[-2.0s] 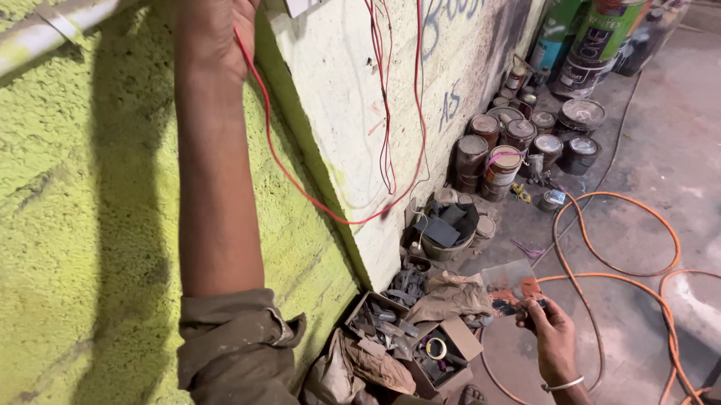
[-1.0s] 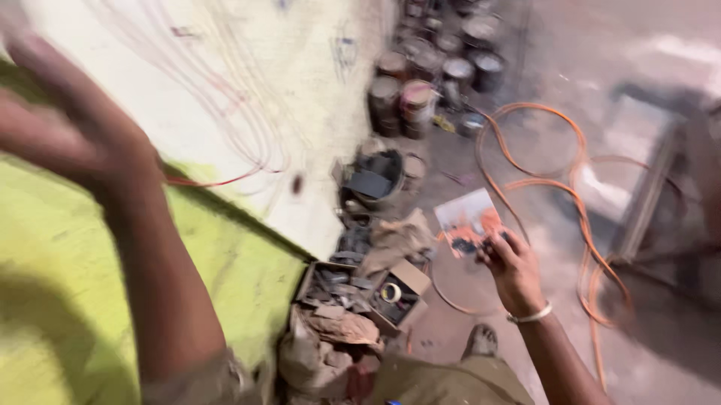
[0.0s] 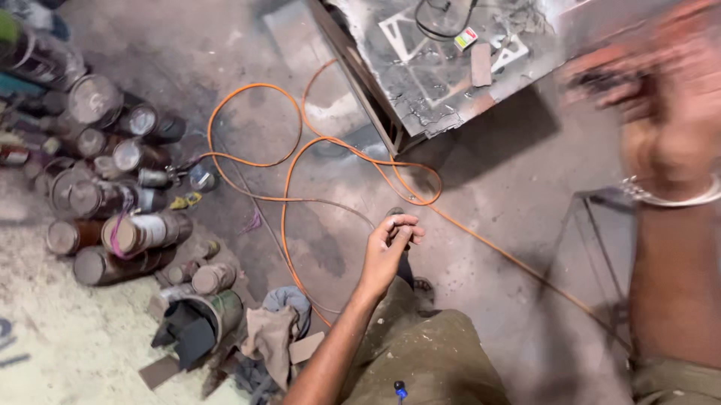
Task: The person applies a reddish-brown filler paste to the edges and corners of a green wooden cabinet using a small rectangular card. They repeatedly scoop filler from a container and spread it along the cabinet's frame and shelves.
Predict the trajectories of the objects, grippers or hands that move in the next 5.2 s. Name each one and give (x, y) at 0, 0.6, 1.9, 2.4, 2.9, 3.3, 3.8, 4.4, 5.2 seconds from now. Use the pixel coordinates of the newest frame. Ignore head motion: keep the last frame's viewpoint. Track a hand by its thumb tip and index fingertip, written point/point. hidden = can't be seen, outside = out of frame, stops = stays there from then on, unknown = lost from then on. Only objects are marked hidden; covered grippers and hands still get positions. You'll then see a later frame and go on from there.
small rectangular scraper card: (614, 51) (598, 61) outside outside outside outside outside outside outside
left hand: (408, 228)/(415, 222) (423, 146)/(428, 148) outside outside outside outside outside outside outside
right hand: (625, 83)/(611, 95) (601, 88)/(592, 95) outside outside outside outside outside outside outside

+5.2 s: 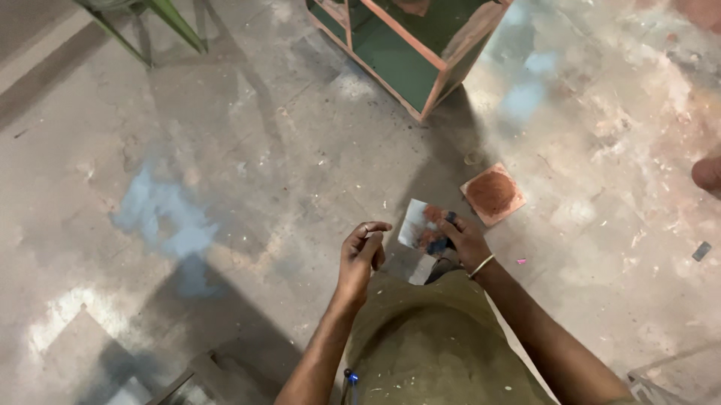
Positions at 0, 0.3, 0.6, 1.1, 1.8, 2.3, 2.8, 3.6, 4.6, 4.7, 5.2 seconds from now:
small rectangular scraper card: (426, 227) (498, 215) (524, 215) (493, 228) (531, 203) (485, 121) (415, 24) outside (381, 0) outside outside
square tray of reddish-brown filler paste: (492, 195) (492, 195) (492, 195) (496, 194) (527, 185) (487, 111) outside outside outside stops
left hand: (378, 233)/(387, 229) (470, 188)/(471, 180) (509, 189)/(509, 189) (470, 197)/(466, 181) (502, 206)/(500, 209) (465, 153)/(464, 136) (412, 51)/(412, 41) (386, 26)/(388, 27) outside outside outside
right hand: (441, 221)/(430, 219) (515, 209)/(501, 206) (533, 211)/(525, 211) (498, 229)/(495, 228) (537, 208)/(536, 207) (489, 125)/(489, 119) (421, 28)/(418, 16) outside (387, 2)/outside (391, 2)/outside outside

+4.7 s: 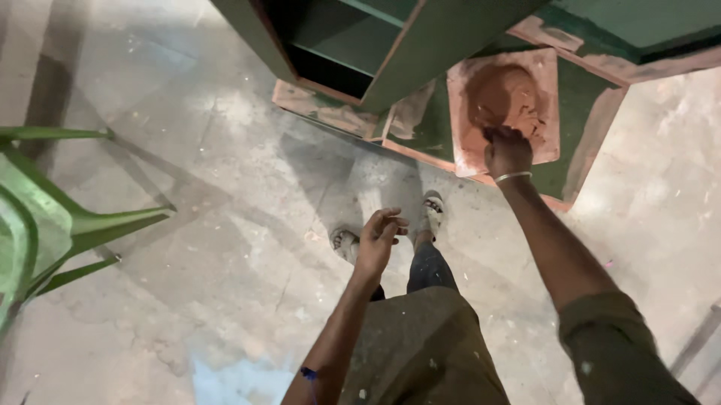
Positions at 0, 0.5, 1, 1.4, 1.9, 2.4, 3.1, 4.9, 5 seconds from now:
small rectangular scraper card: (484, 127) (475, 200) (311, 70) hidden hidden hidden hidden hidden hidden
left hand: (395, 221)/(400, 211) (325, 235)/(336, 239) (179, 81)/(205, 87) unknown
right hand: (483, 149)/(479, 138) (451, 174)/(452, 166) (306, 47)/(298, 31) unknown

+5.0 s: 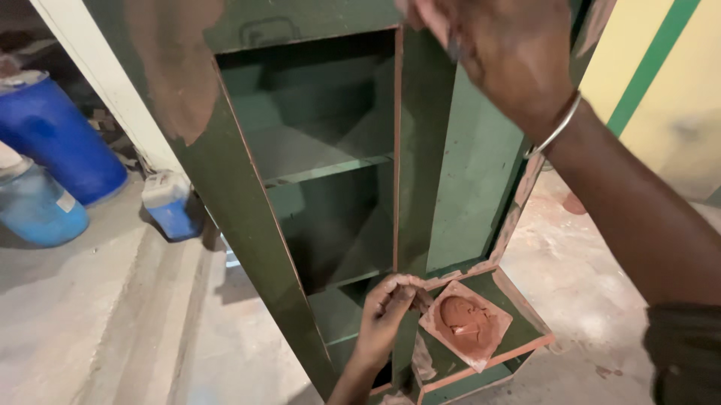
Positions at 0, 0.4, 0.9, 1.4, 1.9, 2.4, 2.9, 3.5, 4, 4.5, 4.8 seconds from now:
small rectangular scraper card: (428, 20) (444, 48) (440, 68) (512, 299) (472, 335) (463, 350) (451, 357) outside outside outside outside
left hand: (411, 289)/(421, 287) (418, 292)/(428, 290) (409, 309)/(419, 306) (410, 393)/(418, 397) outside outside outside outside outside outside outside
right hand: (459, 47)/(453, 29) (464, 65)/(449, 18) (450, 74)/(452, 70) (517, 308)/(511, 297) (472, 348)/(466, 341) (466, 355)/(465, 353) (455, 363)/(456, 364) outside outside outside outside

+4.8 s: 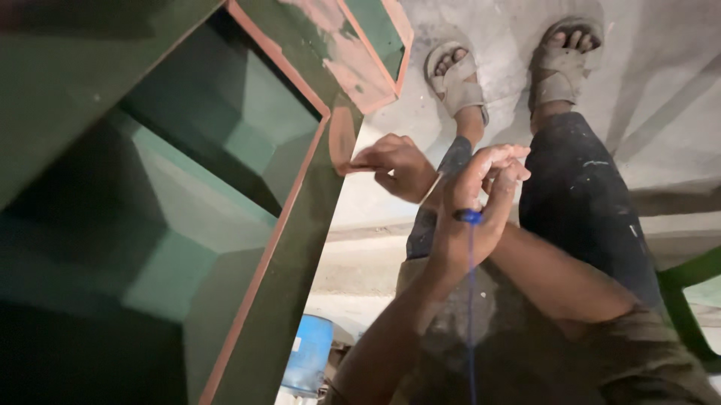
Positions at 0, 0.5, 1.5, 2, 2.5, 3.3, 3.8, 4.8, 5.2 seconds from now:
small rectangular scraper card: (358, 169) outside (253, 31) (182, 77) (143, 80) outside outside (162, 88) (411, 138)
left hand: (512, 169)/(515, 149) (436, 155)/(433, 128) (415, 224)/(425, 194) outside (445, 183)/(449, 94) (260, 104)/(261, 85) (297, 146)/(288, 124) (327, 189)/(315, 168) (378, 242)/(396, 237)
right hand: (383, 170)/(361, 158) (260, 4)/outside (273, 43)/(250, 36) (202, 82)/(177, 69) (174, 76)/(131, 36) outside outside/(341, 14) (218, 83)/(166, 70) (408, 141)/(404, 142)

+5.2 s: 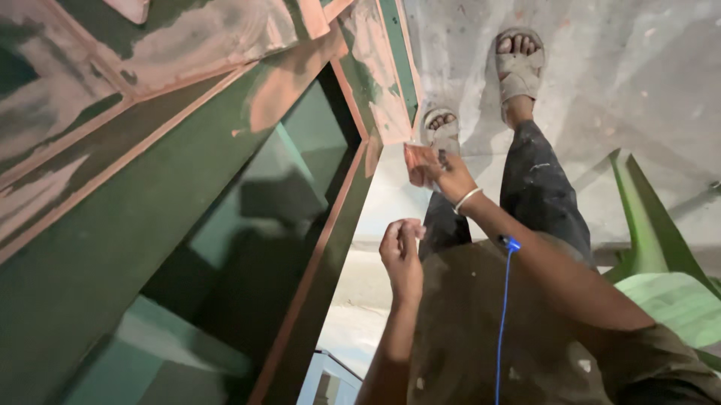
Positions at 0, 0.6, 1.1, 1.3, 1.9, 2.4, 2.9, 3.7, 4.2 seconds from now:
small rectangular scraper card: (425, 165) (322, 305) (339, 268) (313, 396) outside outside outside outside outside
left hand: (407, 224)/(416, 223) (410, 292)/(403, 276) (407, 333)/(406, 319) (414, 350)/(414, 334) (393, 372)/(384, 356) outside/(388, 393) (340, 282)/(340, 237) (348, 230)/(356, 197) (373, 335)/(376, 287)
right hand: (424, 167)/(418, 167) (343, 329)/(316, 314) (350, 277)/(343, 266) (351, 396)/(323, 401) outside outside outside outside outside

